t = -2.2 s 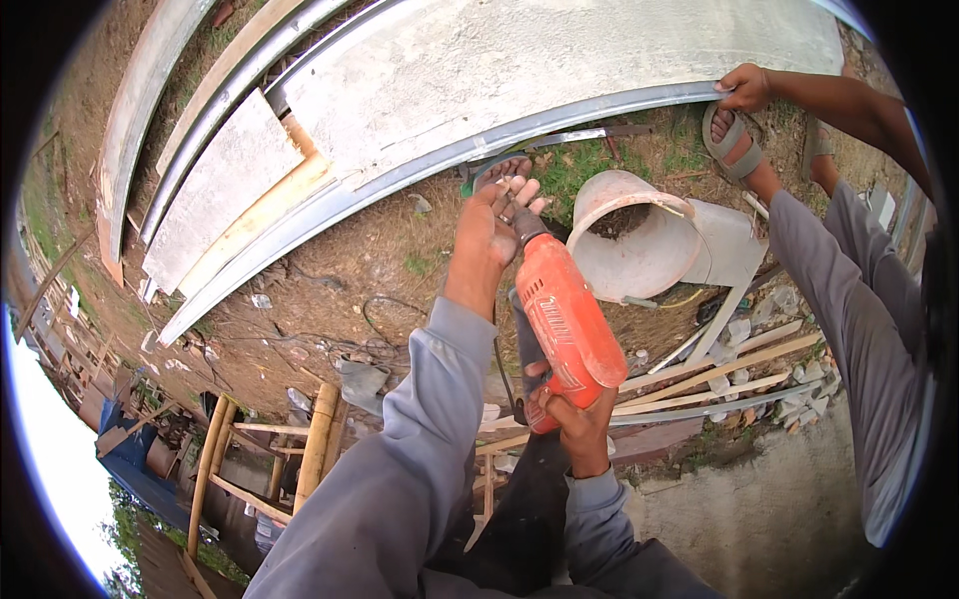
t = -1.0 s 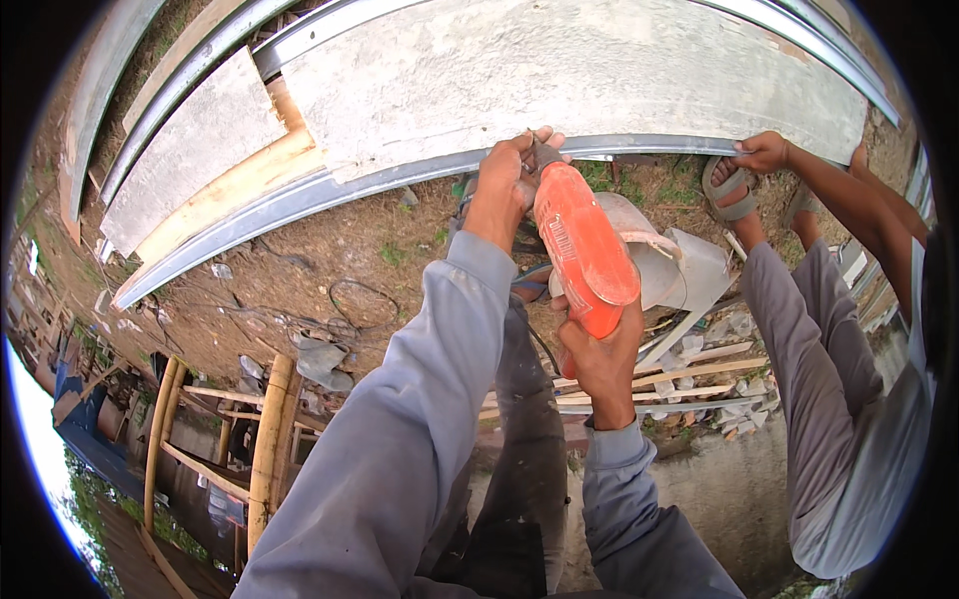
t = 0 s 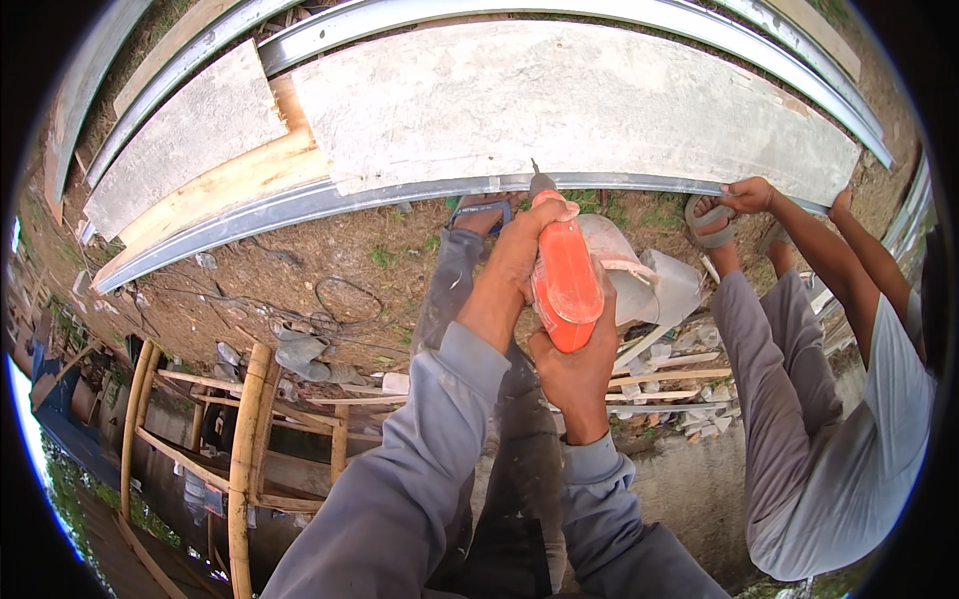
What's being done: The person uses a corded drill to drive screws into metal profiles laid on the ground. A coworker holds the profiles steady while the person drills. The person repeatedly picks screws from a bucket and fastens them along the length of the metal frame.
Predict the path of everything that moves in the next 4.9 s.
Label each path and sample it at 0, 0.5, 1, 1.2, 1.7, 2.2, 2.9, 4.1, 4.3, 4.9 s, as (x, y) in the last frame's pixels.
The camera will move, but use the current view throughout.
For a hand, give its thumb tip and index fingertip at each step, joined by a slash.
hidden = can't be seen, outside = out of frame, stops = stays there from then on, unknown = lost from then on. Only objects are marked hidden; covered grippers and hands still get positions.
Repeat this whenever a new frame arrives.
orange corded drill: (565, 270) (559, 256) (573, 307) (583, 386) (558, 394) (561, 400) (576, 415) (607, 431) stops
small dark screw: hidden hidden hidden hidden hidden hidden (559, 248) (576, 284) (580, 293) (579, 297)
left hand: (563, 204)/(568, 212) (558, 186)/(563, 198) (571, 231)/(576, 247) (579, 330)/(548, 338) (576, 272)/(572, 266) (573, 245)/(571, 238) (600, 307)/(598, 292) (615, 331)/(609, 325) (619, 336)/(613, 328) (616, 339)/(615, 334)
right hand: (543, 326)/(590, 259) (541, 307)/(583, 241) (540, 360)/(596, 300) (550, 437)/(569, 395) (550, 424)/(548, 396) (552, 430)/(551, 402) (559, 448)/(567, 417) (586, 464)/(598, 430) stops

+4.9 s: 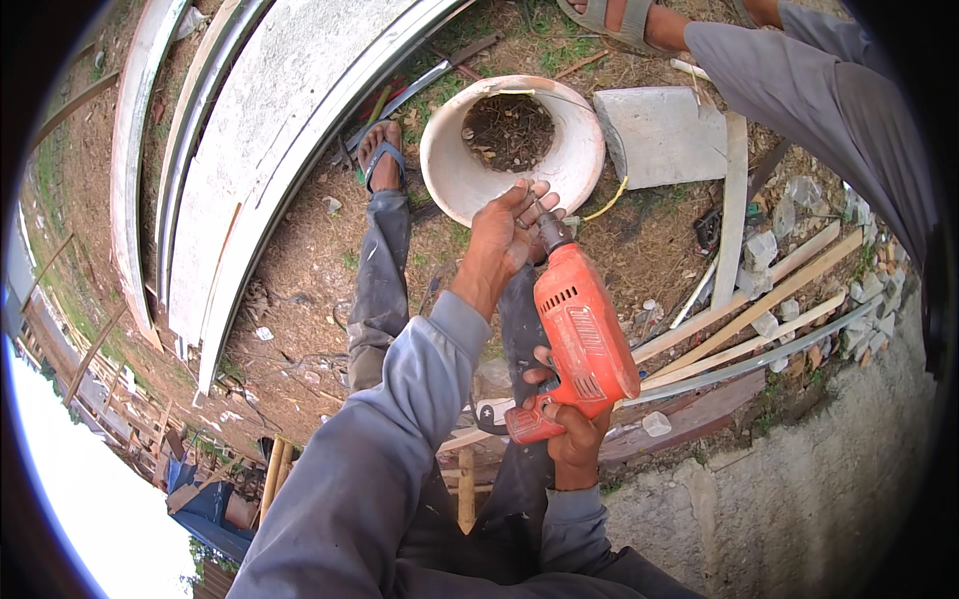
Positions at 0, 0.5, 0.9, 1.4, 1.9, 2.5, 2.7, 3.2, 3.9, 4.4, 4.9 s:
orange corded drill: (583, 331) (540, 270) (413, 34) outside outside outside outside outside (456, 170) (562, 292) (569, 305)
small dark screw: (532, 193) (483, 139) (454, 26) (458, 29) outside (400, 1) outside (392, 4) (400, 1) stops
left hand: (519, 181)/(529, 181) (455, 132)/(466, 127) (398, 15)/(412, 13) (395, 9)/(411, 1) outside outside outside outside (459, 131)/(457, 191) (520, 136)/(513, 123) (523, 137)/(516, 133)
right hand: (552, 408)/(574, 339) (526, 349)/(539, 284) (402, 98)/(429, 43) (364, 31)/outside (316, 15)/outside (322, 22)/outside (331, 17)/outside (318, 20)/outside (388, 230)/(464, 195) (533, 335)/(549, 302) (540, 348)/(558, 313)

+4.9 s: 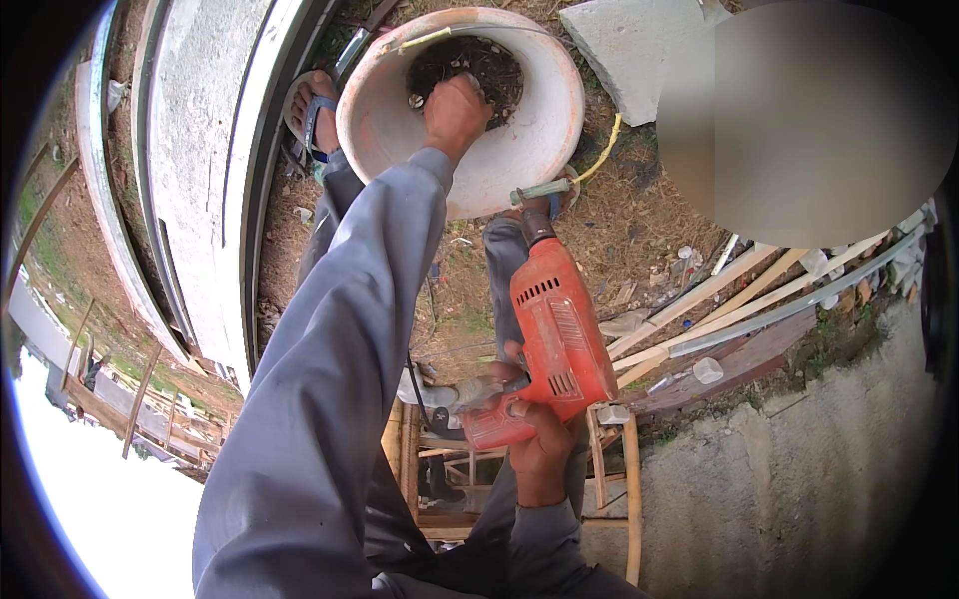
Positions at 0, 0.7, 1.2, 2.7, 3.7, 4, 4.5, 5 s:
orange corded drill: (559, 332) (552, 349) (561, 352) hidden hidden hidden hidden hidden
small dark screw: hidden (464, 158) (455, 147) outside hidden hidden hidden hidden
left hand: (480, 99)/(473, 96) (457, 158)/(459, 150) (438, 143)/(449, 138) outside unknown
right hand: (517, 405)/(550, 338) (525, 447)/(546, 357) (534, 456)/(554, 356) unknown

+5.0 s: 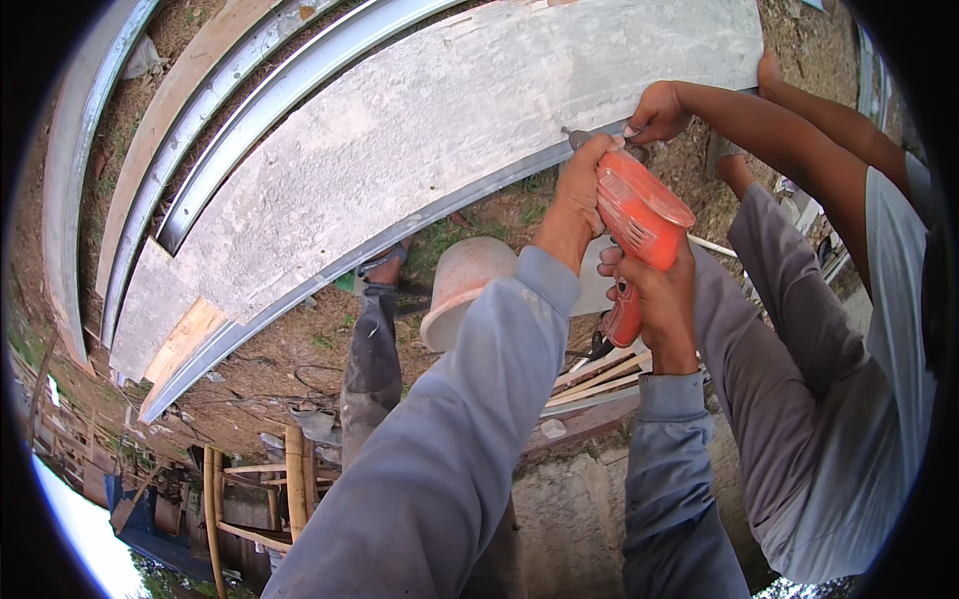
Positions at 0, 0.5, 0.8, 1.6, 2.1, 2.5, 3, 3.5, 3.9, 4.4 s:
orange corded drill: (640, 210) (636, 261) (546, 433) (516, 433) (516, 438) (507, 458) (487, 505) (416, 543) (378, 592) outside
small dark screw: hidden hidden hidden hidden hidden (483, 363) (440, 418) (340, 435) (270, 463) (200, 479)
left hand: (614, 136)/(621, 150) (629, 180)/(630, 199) (559, 382)/(536, 400) (495, 275)/(500, 263) (489, 289)/(488, 282) (487, 363)/(485, 354) (438, 411)/(443, 404) (329, 433)/(341, 422) (264, 465)/(278, 461) (197, 483)/(206, 480)
right hand: (617, 261)/(637, 213) (600, 324)/(634, 268) (518, 475)/(534, 434) (506, 462)/(506, 435) (504, 466)/(507, 438) (492, 491)/(499, 460) (474, 540)/(481, 508) (414, 579)/(425, 545) outside/(394, 589) outside

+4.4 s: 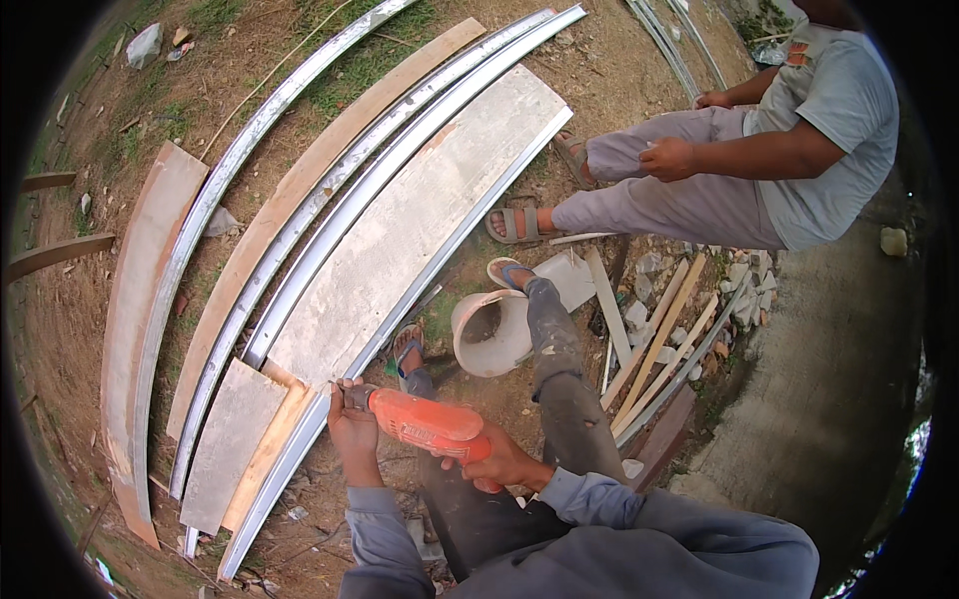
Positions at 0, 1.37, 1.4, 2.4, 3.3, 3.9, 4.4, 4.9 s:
orange corded drill: (427, 424) (608, 110) (608, 108) (597, 91) stops
small dark screw: (334, 383) (567, 107) (567, 106) (568, 74) (560, 111) (564, 76) stops
left hand: (331, 388)/(338, 383) (566, 108)/(569, 110) (566, 107)/(569, 109) (569, 83)/(581, 86) (558, 110)/(564, 111) (577, 78)/(580, 84) stops
right hand: (466, 472)/(441, 420) (610, 123)/(608, 116) (610, 120)/(608, 113) (600, 95)/(598, 90) stops

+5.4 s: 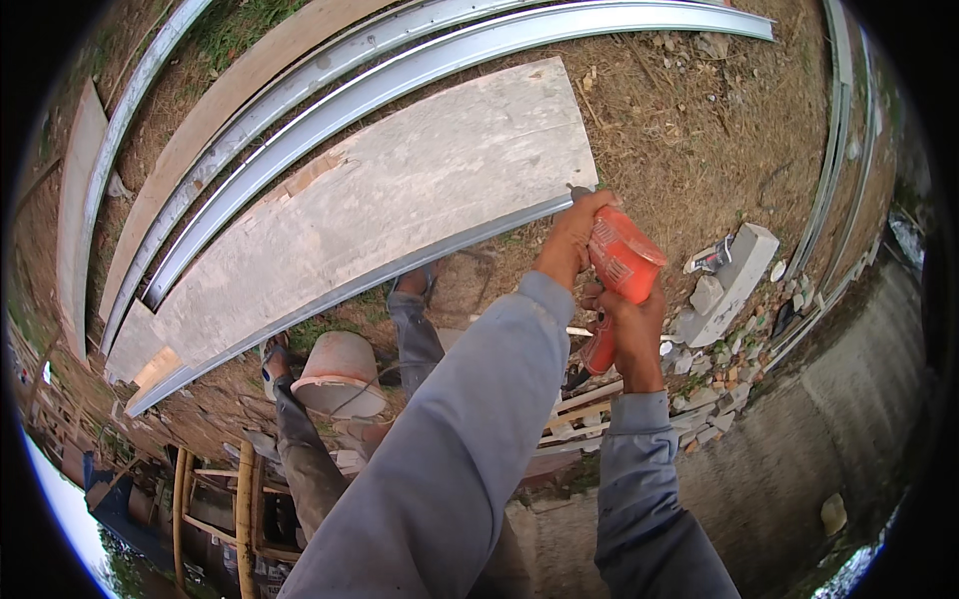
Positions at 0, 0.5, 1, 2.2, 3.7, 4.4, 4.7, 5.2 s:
orange corded drill: (623, 255) (620, 255) (616, 256) (468, 377) (468, 372) (457, 512) (506, 480) (586, 441)
small dark screw: hidden hidden hidden hidden hidden (369, 453) (415, 433) (447, 369)
left hand: (613, 195)/(611, 208) (613, 198)/(610, 211) (606, 199)/(604, 211) (414, 325)/(431, 339) (361, 364)/(364, 364) (371, 452)/(373, 446) (417, 430)/(413, 423) (440, 380)/(444, 357)
right hand: (594, 293)/(614, 260) (593, 294)/(612, 262) (590, 289)/(610, 260) (465, 444)/(478, 386) (501, 412)/(482, 382) (513, 541)/(456, 512) (548, 516)/(518, 473) (615, 491)/(592, 436)

